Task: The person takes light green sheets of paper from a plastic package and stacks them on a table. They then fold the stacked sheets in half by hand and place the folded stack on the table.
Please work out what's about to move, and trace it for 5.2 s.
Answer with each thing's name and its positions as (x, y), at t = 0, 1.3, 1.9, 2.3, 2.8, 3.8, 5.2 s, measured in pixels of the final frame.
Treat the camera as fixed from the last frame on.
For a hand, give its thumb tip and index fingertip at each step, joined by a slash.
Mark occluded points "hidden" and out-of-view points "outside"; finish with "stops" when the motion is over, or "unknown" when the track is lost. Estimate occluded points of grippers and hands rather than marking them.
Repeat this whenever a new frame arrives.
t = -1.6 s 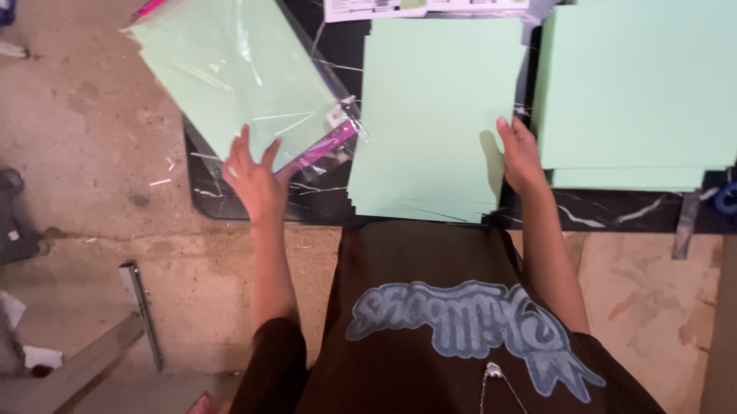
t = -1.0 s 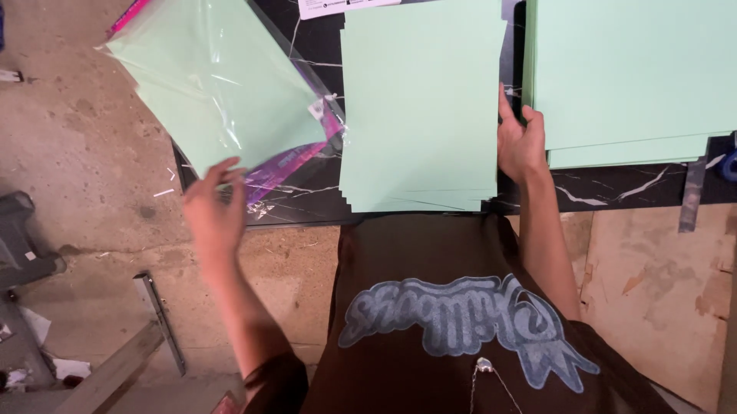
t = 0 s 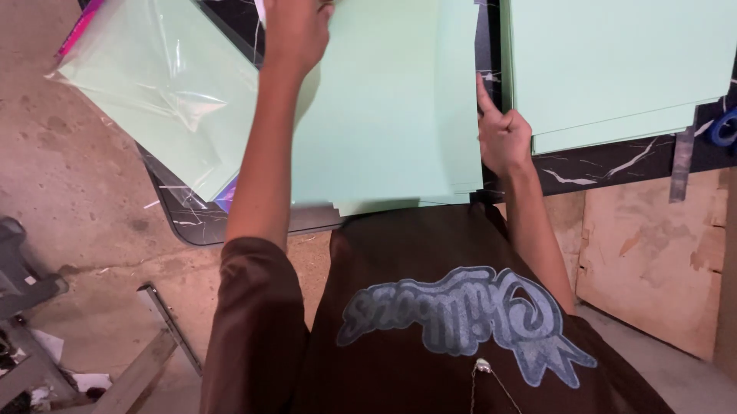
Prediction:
light green paper sheet: (374, 98) (404, 94) (404, 94) (404, 94) hidden hidden hidden
light green paper sheet: hidden (183, 94) (206, 117) (396, 262) (415, 107) (410, 96) hidden
light green paper sheet: hidden hidden hidden hidden hidden (186, 99) (406, 121)
left hand: (331, 8)/(327, 8) (246, 169)/(202, 144) (263, 204)/(262, 202) (310, 267)/(327, 251) (365, 22)/(370, 8) (260, 174)/(226, 157) (351, 32)/(355, 18)
right hand: (491, 116)/(469, 76) (512, 90)/(468, 71) (525, 84)/(473, 73) (500, 91)/(477, 76) (508, 91)/(470, 90) (470, 123)/(473, 84) (479, 120)/(480, 86)

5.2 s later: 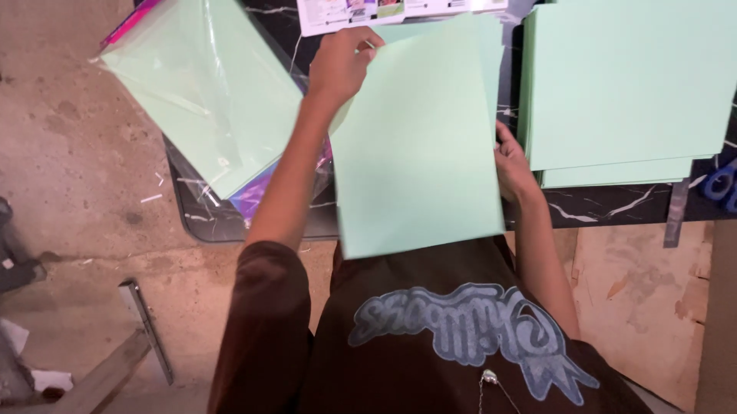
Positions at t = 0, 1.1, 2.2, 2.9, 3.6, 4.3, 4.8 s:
light green paper sheet: (417, 140) (425, 122) (425, 122) hidden hidden hidden hidden
light green paper sheet: (201, 92) (201, 92) (201, 92) (412, 177) (420, 123) stops
light green paper sheet: hidden hidden hidden (202, 101) (202, 101) (202, 101) (291, 246)
left hand: (376, 54)/(381, 43) (275, 184)/(263, 146) (267, 183)/(254, 171) (329, 95)/(316, 105) (316, 80)/(284, 53) (263, 180)/(246, 163) (274, 315)/(270, 289)
right hand: (483, 147)/(486, 117) (475, 145)/(478, 122) (481, 144)/(485, 118) (494, 135)/(483, 118) (471, 146)/(475, 123) (476, 145)/(476, 123) (478, 144)/(477, 124)

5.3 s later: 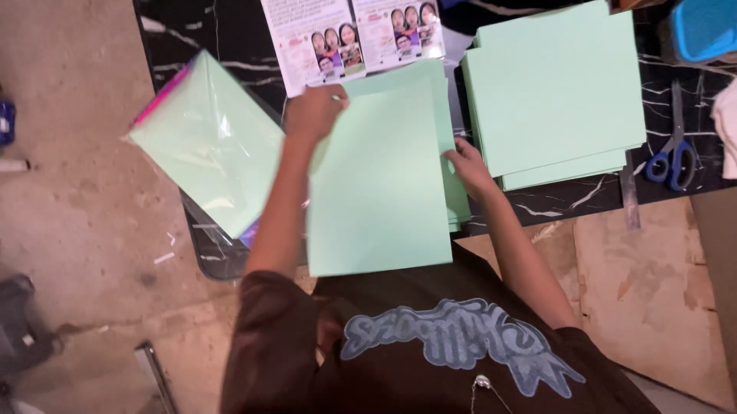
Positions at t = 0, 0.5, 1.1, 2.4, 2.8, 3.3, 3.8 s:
light green paper sheet: (378, 178) (350, 137) (350, 137) (350, 137) (350, 137) hidden hidden
left hand: (345, 104)/(343, 102) (416, 134)/(424, 101) (435, 149)/(435, 140) (395, 124)/(399, 120) (351, 124)/(316, 117) (367, 138)/(322, 131) (359, 143)/(328, 141)
right hand: (445, 154)/(440, 142) (486, 117)/(435, 119) (458, 151)/(398, 127) (431, 188)/(402, 141) (442, 168)/(416, 93) (428, 130)/(464, 99) (420, 132)/(446, 111)

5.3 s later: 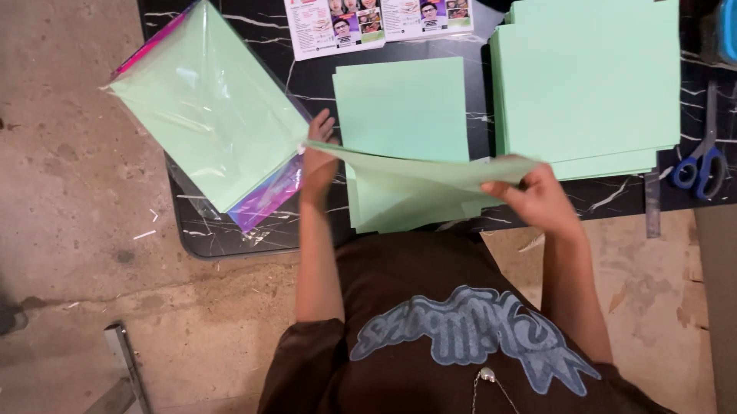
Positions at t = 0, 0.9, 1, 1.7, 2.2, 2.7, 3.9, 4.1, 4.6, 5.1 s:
stack of light green paper: (412, 159) (418, 136) (420, 138) (432, 132) (435, 127) (461, 89) (456, 77) (460, 63) (453, 81) (475, 53)
left hand: (348, 140)/(335, 110) (362, 116)/(350, 120) (367, 118)/(358, 121) (387, 123)/(369, 105) (376, 129)/(385, 117) (406, 101)/(395, 78) (390, 88)/(366, 53) (398, 93)/(376, 67) (406, 77)/(369, 29) (403, 72)/(382, 44)
right hand: (483, 188)/(483, 176) (459, 112)/(473, 98) (457, 113)/(474, 93) (459, 125)/(480, 98) (487, 114)/(516, 69) (517, 100)/(532, 75) (494, 104)/(510, 73) (468, 105)/(494, 70) (478, 97)/(508, 36) (477, 96)/(507, 46)

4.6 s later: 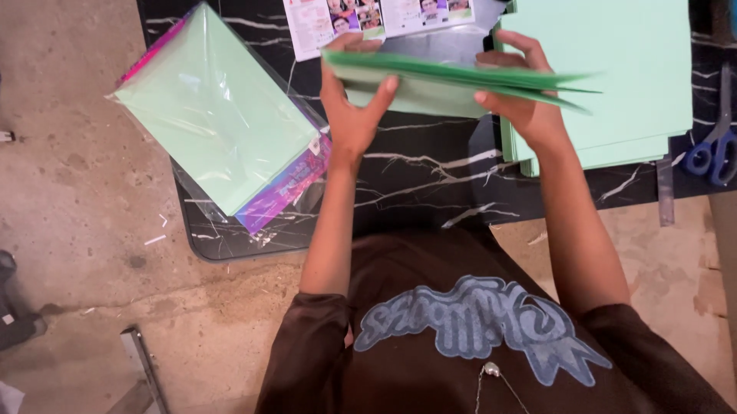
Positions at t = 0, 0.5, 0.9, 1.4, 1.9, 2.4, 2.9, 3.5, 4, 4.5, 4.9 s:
stack of light green paper: (443, 83) (465, 53) (463, 69) (458, 62) (451, 59) (451, 65) (447, 49) (438, 52) (458, 90) (470, 74) (467, 107)
left hand: (397, 81)/(358, 35) (394, 75)/(373, 48) (399, 62)/(375, 46) (398, 49)/(353, 26) (390, 64)/(360, 43) (373, 77)/(347, 47) (371, 78)/(354, 50) (369, 122)/(360, 110) (387, 117)/(340, 77) (391, 107)/(380, 103) (398, 125)/(349, 76)
right hand: (472, 97)/(500, 35) (471, 95)/(500, 44) (491, 85)/(519, 45) (553, 63)/(579, 22) (471, 88)/(519, 47) (490, 103)/(530, 68) (524, 71)/(560, 40) (488, 115)/(490, 99) (507, 123)/(518, 106) (502, 92)/(523, 71) (549, 102)/(568, 44)

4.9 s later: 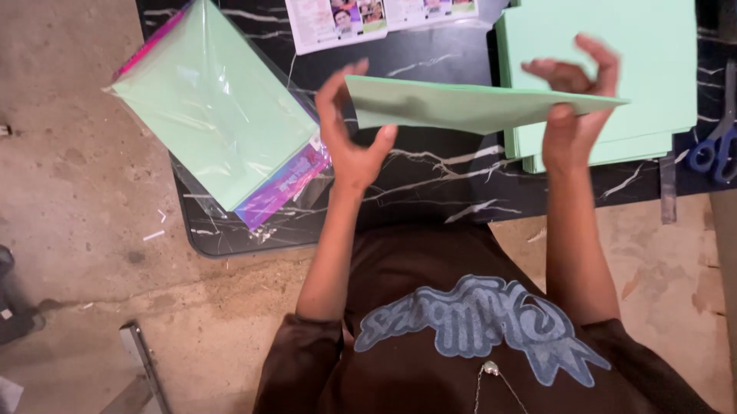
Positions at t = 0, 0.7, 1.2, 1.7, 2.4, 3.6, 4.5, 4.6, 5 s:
stack of light green paper: (466, 103) (468, 92) (465, 94) (464, 97) (444, 118) (422, 124) (421, 115) stops
left hand: (396, 122)/(346, 71) (401, 86)/(377, 72) (400, 85)/(375, 72) (392, 91)/(353, 52) (373, 81)/(357, 75) (372, 94)/(353, 61) (370, 85)/(354, 52) (369, 85)/(354, 43) (365, 117)/(363, 42)
right hand: (549, 98)/(571, 39) (515, 98)/(533, 66) (505, 98)/(527, 59) (578, 117)/(591, 28) (514, 79)/(524, 61) (413, 73)/(416, 61) (413, 74)/(417, 63) (413, 68)/(416, 56) (409, 83)/(399, 69)

